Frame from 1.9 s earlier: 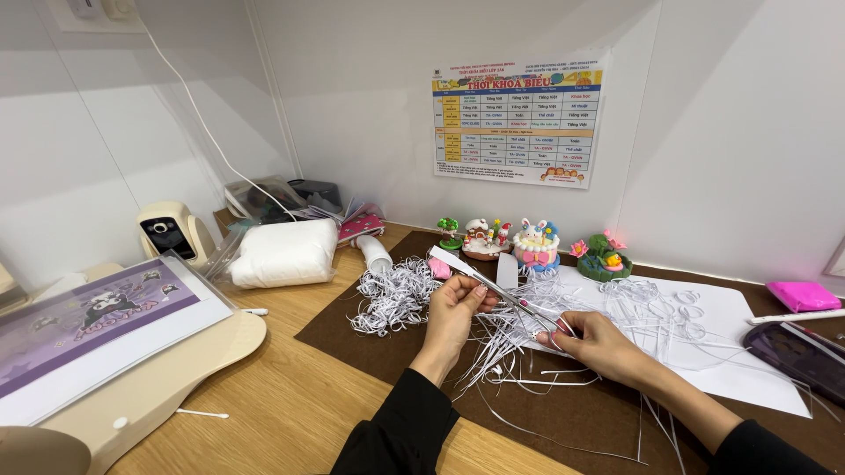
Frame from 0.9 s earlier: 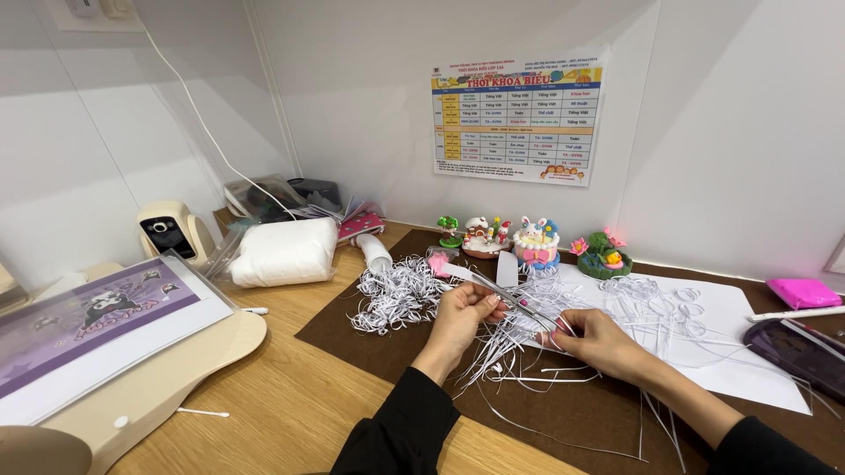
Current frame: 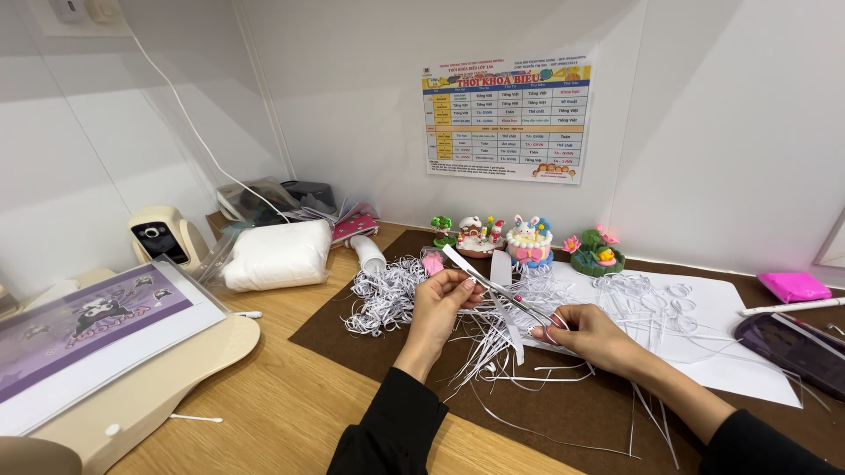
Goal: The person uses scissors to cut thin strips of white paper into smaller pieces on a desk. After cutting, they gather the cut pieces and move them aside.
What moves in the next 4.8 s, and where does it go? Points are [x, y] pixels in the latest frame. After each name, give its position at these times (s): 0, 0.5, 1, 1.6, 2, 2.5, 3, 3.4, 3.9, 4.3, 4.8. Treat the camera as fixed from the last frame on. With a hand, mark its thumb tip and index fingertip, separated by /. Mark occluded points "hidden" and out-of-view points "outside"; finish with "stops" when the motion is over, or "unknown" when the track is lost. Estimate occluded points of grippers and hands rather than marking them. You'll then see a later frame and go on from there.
metal scissors: [523, 306] [519, 302] [519, 301] [519, 303] [517, 301] [522, 304] [522, 305] [523, 304] [563, 273] [533, 294] [538, 286]
long white paper strip: [481, 280] [479, 278] [487, 286] [492, 290] [495, 291] [506, 301] [512, 308] [512, 307] [479, 284] [494, 290] [538, 320]
left hand: [471, 281]/[472, 278] [476, 286]/[477, 283] [486, 291]/[486, 290] [492, 297]/[494, 296] [484, 290]/[482, 287] [490, 295]/[494, 295] [499, 301]/[501, 301] [501, 303]/[502, 304] [445, 272]/[449, 275] [463, 278]/[468, 279] [531, 332]/[531, 332]
right hand: [545, 337]/[551, 346] [544, 338]/[549, 347] [543, 337]/[551, 347] [544, 337]/[553, 348] [543, 333]/[551, 344] [542, 337]/[551, 347] [545, 337]/[552, 347] [545, 335]/[552, 347] [554, 294]/[550, 317] [529, 317]/[532, 338] [539, 312]/[538, 325]

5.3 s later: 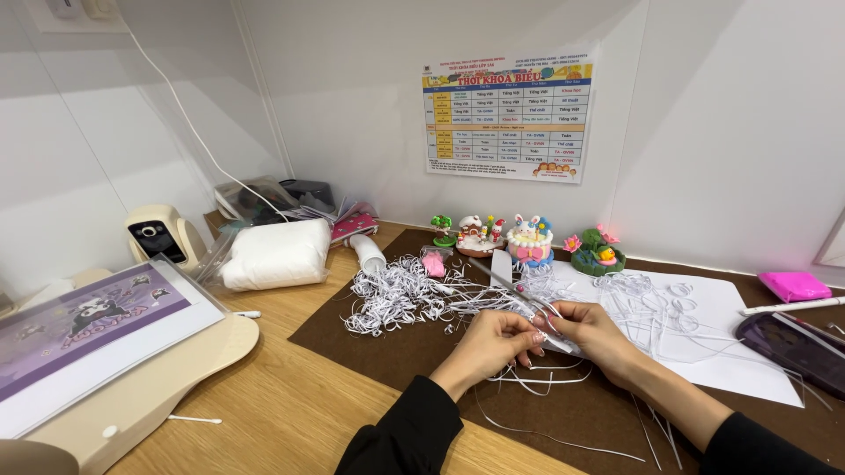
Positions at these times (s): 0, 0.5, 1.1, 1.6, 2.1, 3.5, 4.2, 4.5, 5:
metal scissors: [520, 293] [539, 290] [517, 300] stops
long white paper strip: [535, 327] [521, 304] [457, 261] [465, 265] [468, 268] [479, 278] stops
left hand: [541, 339]/[542, 337] [528, 320]/[526, 315] [467, 275]/[465, 273] [471, 279]/[470, 277] [470, 278]/[469, 276] [488, 293]/[486, 288] [475, 281]/[474, 281] [479, 285]/[478, 284] [478, 285]/[479, 285]
right hand: [539, 320]/[534, 325] [544, 316]/[540, 325] [538, 334]/[544, 343] [541, 339]/[547, 346] [538, 336]/[548, 347] stops

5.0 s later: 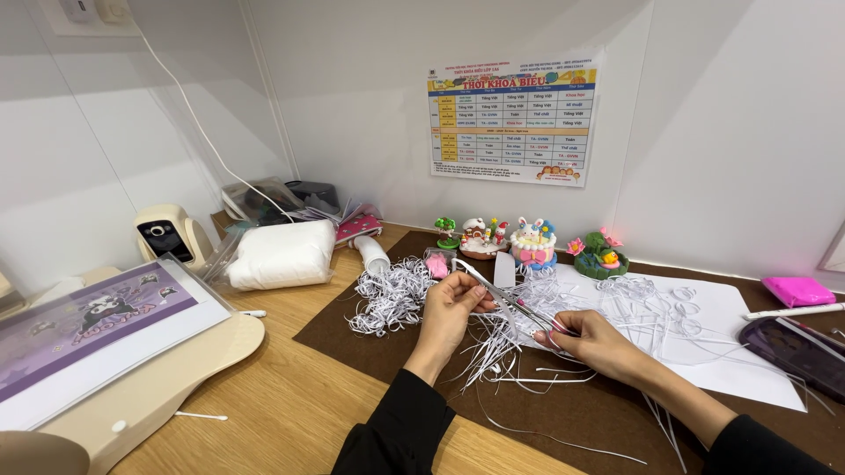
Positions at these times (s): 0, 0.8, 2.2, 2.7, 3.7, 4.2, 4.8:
long white paper strip: [483, 281] [495, 290] [510, 311] [462, 279] [452, 272] [457, 262] [463, 268]
left hand: [482, 287]/[483, 287] [496, 297]/[497, 297] [502, 307]/[502, 307] [449, 280]/[451, 280] [444, 279]/[448, 277] [459, 271]/[459, 263] [485, 287]/[491, 279]
right hand: [547, 341]/[556, 354] [543, 341]/[552, 354] [547, 339]/[558, 354] [543, 334]/[558, 348] [546, 341]/[554, 354] [545, 338]/[562, 352] [543, 346]/[569, 366]

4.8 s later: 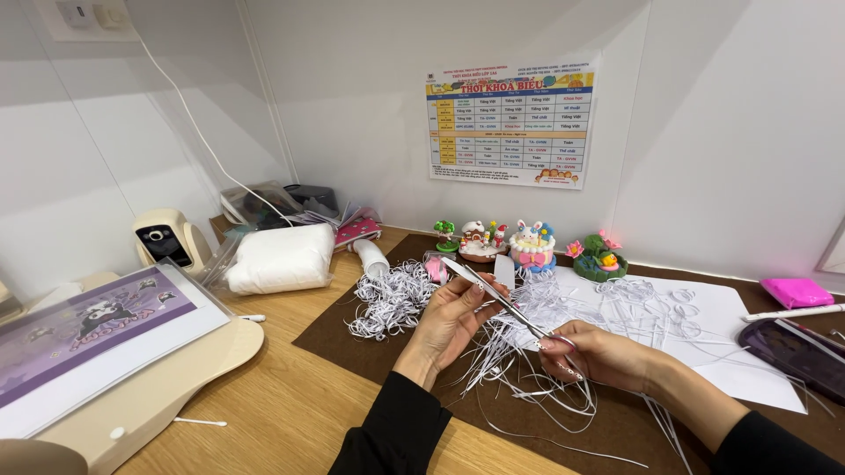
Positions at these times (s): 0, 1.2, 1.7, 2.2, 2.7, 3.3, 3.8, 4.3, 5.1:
metal scissors: [516, 313] [517, 314] [517, 314] [517, 313] [541, 323] stops
long white paper strip: [461, 270] [462, 273] [463, 275] [458, 275] [486, 301] [487, 303] [479, 297] stops
left hand: [483, 290]/[489, 281] [468, 282]/[466, 280] [465, 281]/[469, 263] [464, 281]/[465, 271] [503, 312]/[502, 295] [505, 317]/[504, 300] [501, 308]/[498, 293] [508, 317]/[508, 302] [497, 304]/[499, 292]
right hand: [541, 348]/[567, 367] [545, 350]/[571, 368] [546, 350]/[573, 366] [551, 348]/[574, 364] [574, 347]/[605, 364] stops

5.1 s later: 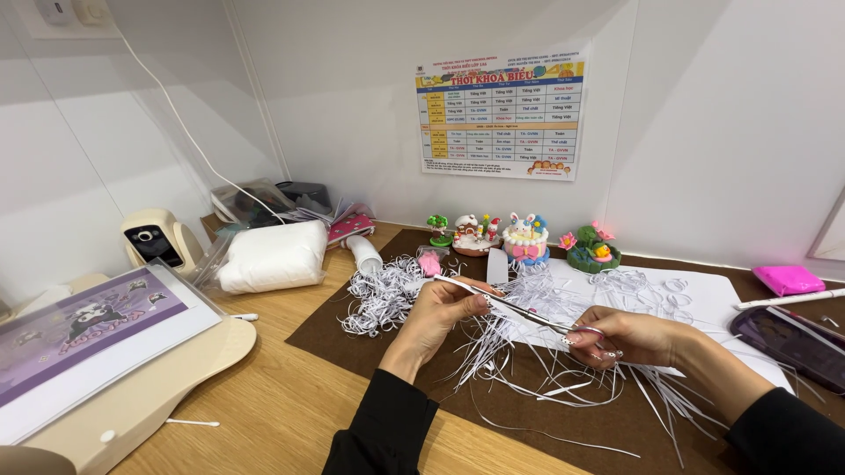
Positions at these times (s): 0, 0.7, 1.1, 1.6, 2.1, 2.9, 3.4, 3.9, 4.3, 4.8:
long white paper strip: [473, 290] [475, 293] [461, 278] [462, 281] [472, 287] [469, 286] [462, 282] [463, 283] [454, 278] [465, 281]
left hand: [491, 298]/[493, 286] [504, 315]/[503, 300] [483, 290]/[485, 278] [481, 289]/[480, 275] [492, 301]/[490, 285] [495, 303]/[492, 285] [493, 299]/[495, 288] [499, 303]/[498, 290] [491, 295]/[491, 278] [490, 292]/[491, 285]

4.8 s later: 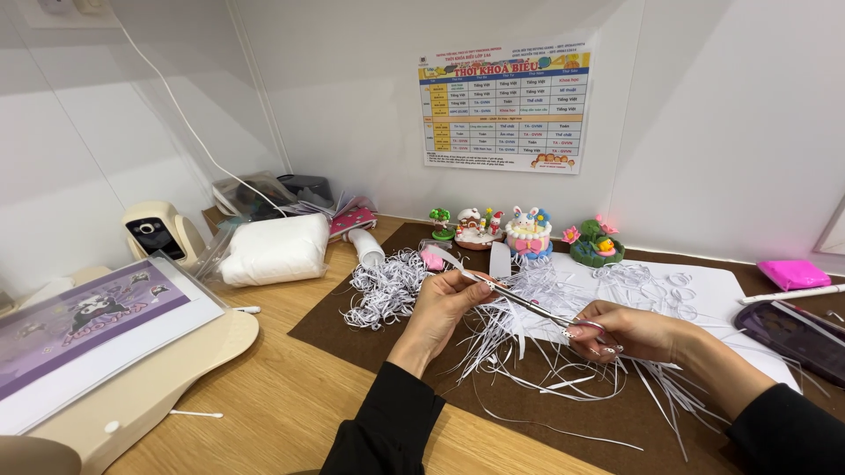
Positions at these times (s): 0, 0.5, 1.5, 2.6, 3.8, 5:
long white paper strip: [467, 273] [459, 265] [469, 273] [470, 272] [483, 282] [492, 287]

